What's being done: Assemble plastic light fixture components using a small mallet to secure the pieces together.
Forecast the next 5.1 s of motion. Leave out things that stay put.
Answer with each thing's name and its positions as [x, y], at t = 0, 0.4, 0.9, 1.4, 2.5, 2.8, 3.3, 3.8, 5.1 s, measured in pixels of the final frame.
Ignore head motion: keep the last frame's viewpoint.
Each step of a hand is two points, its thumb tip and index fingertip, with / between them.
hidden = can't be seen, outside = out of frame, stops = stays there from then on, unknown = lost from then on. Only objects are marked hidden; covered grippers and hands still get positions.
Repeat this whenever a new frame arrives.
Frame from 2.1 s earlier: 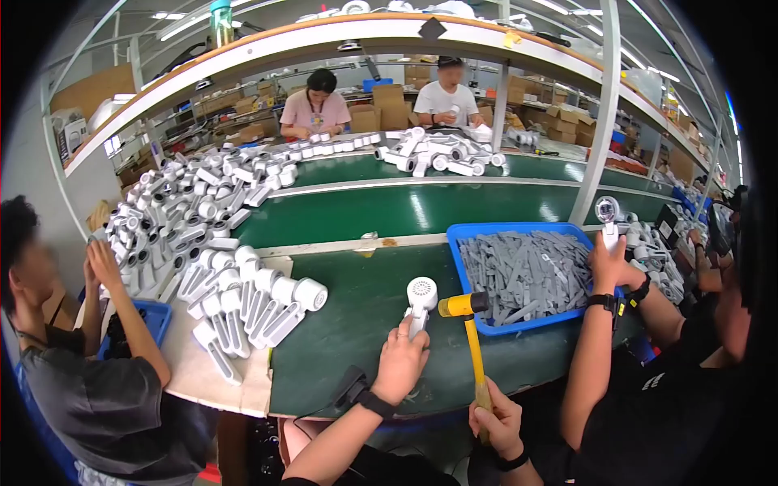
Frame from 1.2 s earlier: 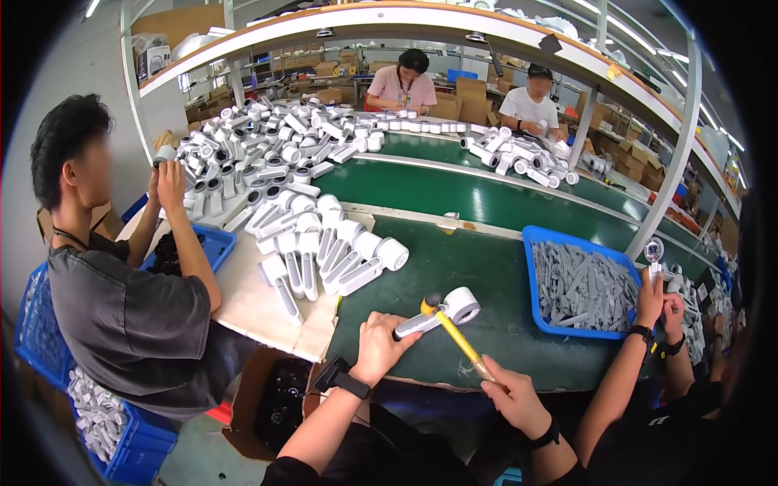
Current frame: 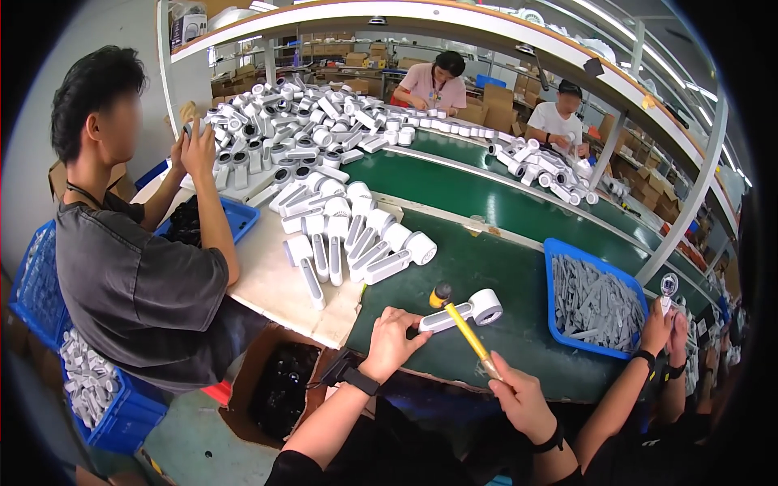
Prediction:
yellow-handled mallet: [469, 334] [478, 331] [474, 336] [494, 330] [484, 345] [460, 349] [458, 336] [454, 332] [465, 336]
white plastic fixture: [461, 313] [461, 314] [461, 312] [458, 312] [434, 301] [417, 302] [424, 311] [428, 309] [398, 278]
left hand: [427, 333]/[422, 322] [427, 334]/[422, 323] [427, 333]/[422, 319] [423, 335]/[419, 322] [401, 293]/[410, 309] [391, 323]/[383, 311] [405, 332]/[400, 317] [408, 332]/[400, 318] [376, 300]/[366, 285]
right hand: [497, 386]/[495, 352] [494, 391]/[497, 358] [490, 396]/[491, 364] [506, 385]/[514, 354] [487, 391]/[493, 364] [472, 396]/[473, 371] [478, 389]/[483, 358] [477, 388]/[480, 356] [481, 379]/[484, 351]

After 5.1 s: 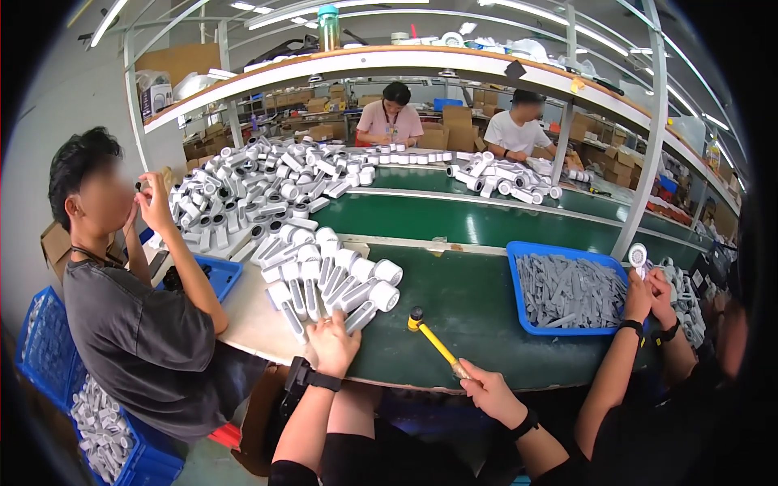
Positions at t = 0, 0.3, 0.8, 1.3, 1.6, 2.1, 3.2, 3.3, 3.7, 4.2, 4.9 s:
yellow-handled mallet: [440, 347] [435, 316] [435, 319] [438, 317] [435, 315] [484, 326] [460, 356] [467, 343] [450, 348] [443, 350] [433, 365]
white plastic fixture: [638, 261] [638, 261] [638, 261] [638, 261] [638, 261] [638, 261] [423, 323] [417, 326] [418, 329] [415, 331] [413, 333]
left hand: [355, 331]/[344, 318] [337, 323]/[329, 309] [411, 353]/[399, 361] [416, 353]/[401, 365] [418, 352]/[403, 365] [464, 359]/[468, 329] [407, 357]/[399, 345] stops
right hand: [463, 383]/[461, 357] [452, 356]/[449, 333] [440, 363]/[446, 336] [441, 366]/[448, 338] [441, 370]/[447, 338] [476, 387]/[487, 355] [476, 411]/[477, 377] [479, 402]/[482, 366] [481, 395]/[480, 363] [474, 399]/[469, 369] [473, 405]/[466, 373]

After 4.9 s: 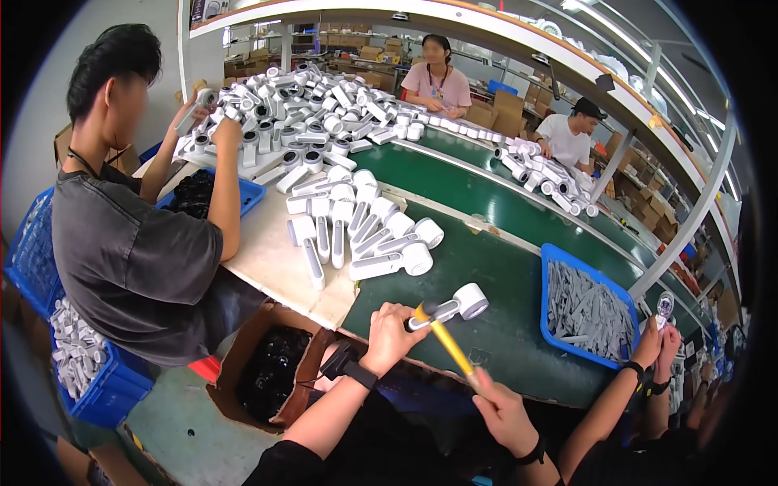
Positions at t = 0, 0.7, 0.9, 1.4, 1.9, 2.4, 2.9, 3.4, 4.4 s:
yellow-handled mallet: [452, 347] [492, 328] [482, 334] [451, 313] [425, 324] [401, 335] [442, 315] [484, 307] [483, 308]
white plastic fixture: [447, 310] [445, 309] [429, 303] [397, 300] [398, 299] [399, 297] [397, 298] [446, 270] [425, 238]
left hand: [426, 330]/[419, 318] [425, 326]/[418, 313] [399, 302]/[412, 303] [381, 318]/[370, 302] [381, 318]/[371, 305] [378, 317]/[367, 303] [380, 315]/[370, 303] [432, 281]/[426, 265] [435, 272]/[430, 268]
right hand: [480, 399]/[484, 366] [497, 385]/[506, 353] [491, 394]/[500, 359] [465, 377]/[469, 342] [449, 382]/[450, 349] [434, 389]/[430, 356] [459, 371]/[464, 340] [485, 365]/[494, 335] [486, 356]/[488, 331]

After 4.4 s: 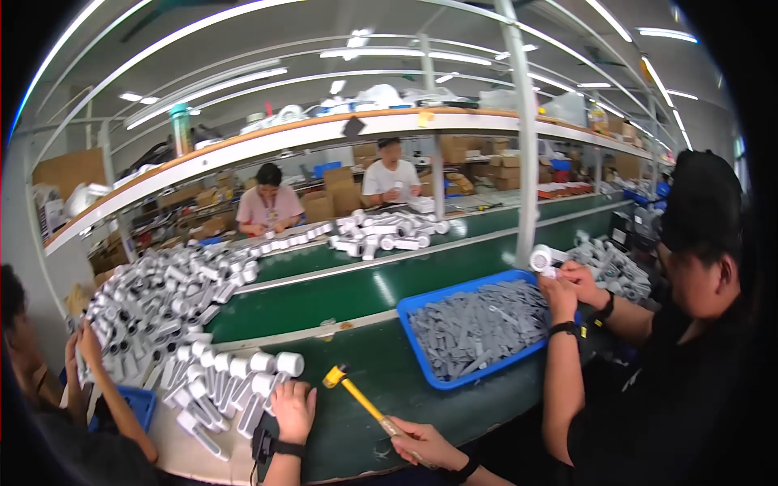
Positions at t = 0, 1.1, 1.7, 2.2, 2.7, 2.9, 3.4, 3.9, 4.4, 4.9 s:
yellow-handled mallet: [363, 403] [365, 400] [367, 401] [406, 398] [429, 414] [391, 422] [360, 432] [362, 417] [353, 428] [339, 441]
white plastic fixture: [545, 264] [545, 264] [545, 264] [545, 264] [374, 384] [331, 417] [312, 429] stops
left hand: [313, 395]/[306, 393] [335, 411]/[320, 417] [332, 410]/[319, 418] [408, 404]/[401, 385] [389, 422]/[382, 415] [341, 437]/[325, 417] [322, 444]/[311, 437] [325, 444]/[313, 438] [327, 446]/[316, 438] [324, 450]/[313, 440]
right hand: [394, 439]/[385, 417] [392, 440]/[384, 415] [391, 444]/[386, 417] [421, 452]/[417, 419] [444, 468]/[438, 434] [426, 470]/[417, 440] [412, 460]/[393, 433] [408, 460]/[388, 436] [403, 469]/[386, 443] [396, 472]/[373, 448]

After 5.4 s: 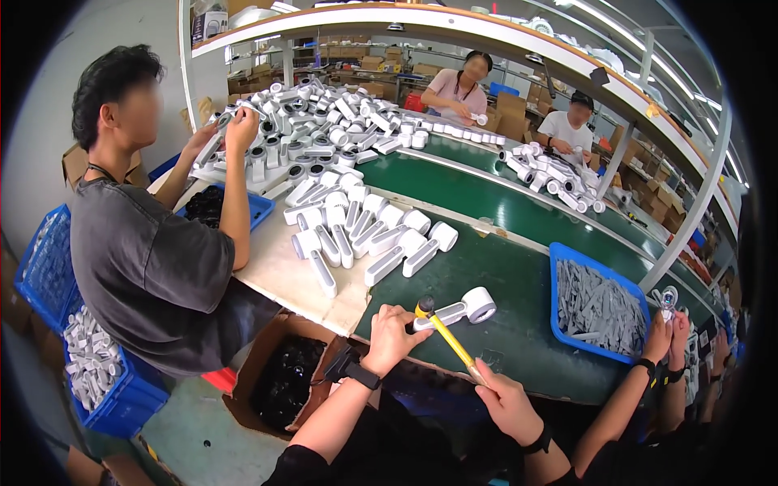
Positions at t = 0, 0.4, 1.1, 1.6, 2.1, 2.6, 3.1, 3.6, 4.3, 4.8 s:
yellow-handled mallet: [453, 344] [478, 331] [492, 335] [485, 335] [453, 328] [422, 340] [464, 321] [497, 311] stops
white plastic fixture: [456, 312] [456, 313] [454, 316] [423, 306] [420, 310] [423, 308] [422, 310] [430, 286] [416, 261] [409, 261]
left hand: [427, 334]/[419, 321] [429, 334]/[422, 321] [428, 331]/[422, 317] [399, 320]/[388, 310] [398, 331]/[389, 317] [397, 331]/[385, 320] [400, 330]/[389, 315] [421, 300]/[418, 282] [411, 277]/[409, 254] [432, 320]/[419, 324]
right hand: [482, 393]/[482, 361] [493, 390]/[498, 359] [505, 384]/[511, 354] [500, 390]/[503, 358] [475, 387]/[476, 357] [454, 392]/[452, 360] [482, 379]/[486, 348] [500, 361]/[504, 334] [507, 359]/[505, 334] [511, 360]/[509, 336]

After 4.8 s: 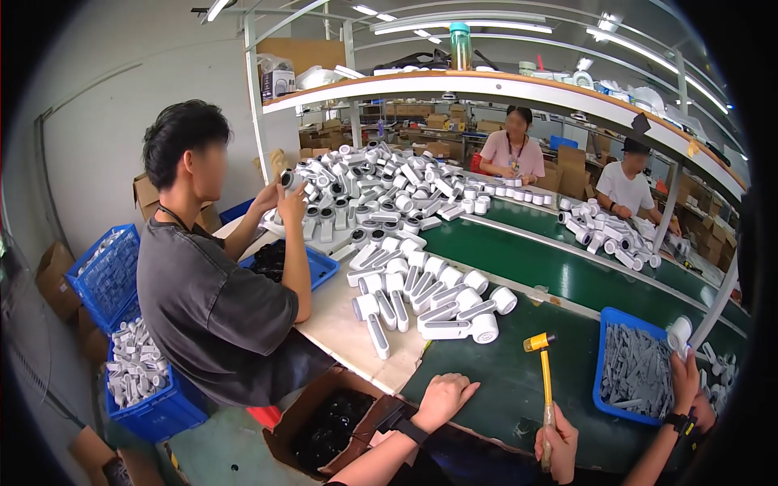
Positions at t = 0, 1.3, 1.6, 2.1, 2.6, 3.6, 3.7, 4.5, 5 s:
yellow-handled mallet: [546, 378] [546, 381] [546, 381] [545, 381] [545, 380] [541, 383] [541, 386] [576, 432] [520, 407]
white plastic fixture: [678, 338] [678, 338] [678, 338] [678, 338] [678, 338] [678, 338] [678, 338] [600, 359] [539, 379]
left hand: [477, 386]/[465, 389] [483, 392]/[462, 391] [483, 393]/[461, 392] [483, 393]/[461, 392] [480, 391]/[461, 395] [477, 393]/[460, 396] [477, 391]/[462, 394] [558, 408]/[565, 380] [476, 395]/[474, 379]
right hand: [548, 428]/[549, 404] [545, 432]/[550, 403] [545, 432]/[550, 404] [544, 432]/[550, 404] [544, 432]/[549, 404] [540, 437]/[547, 408] [539, 439]/[547, 410] [556, 485]/[571, 454] [525, 461]/[534, 430]

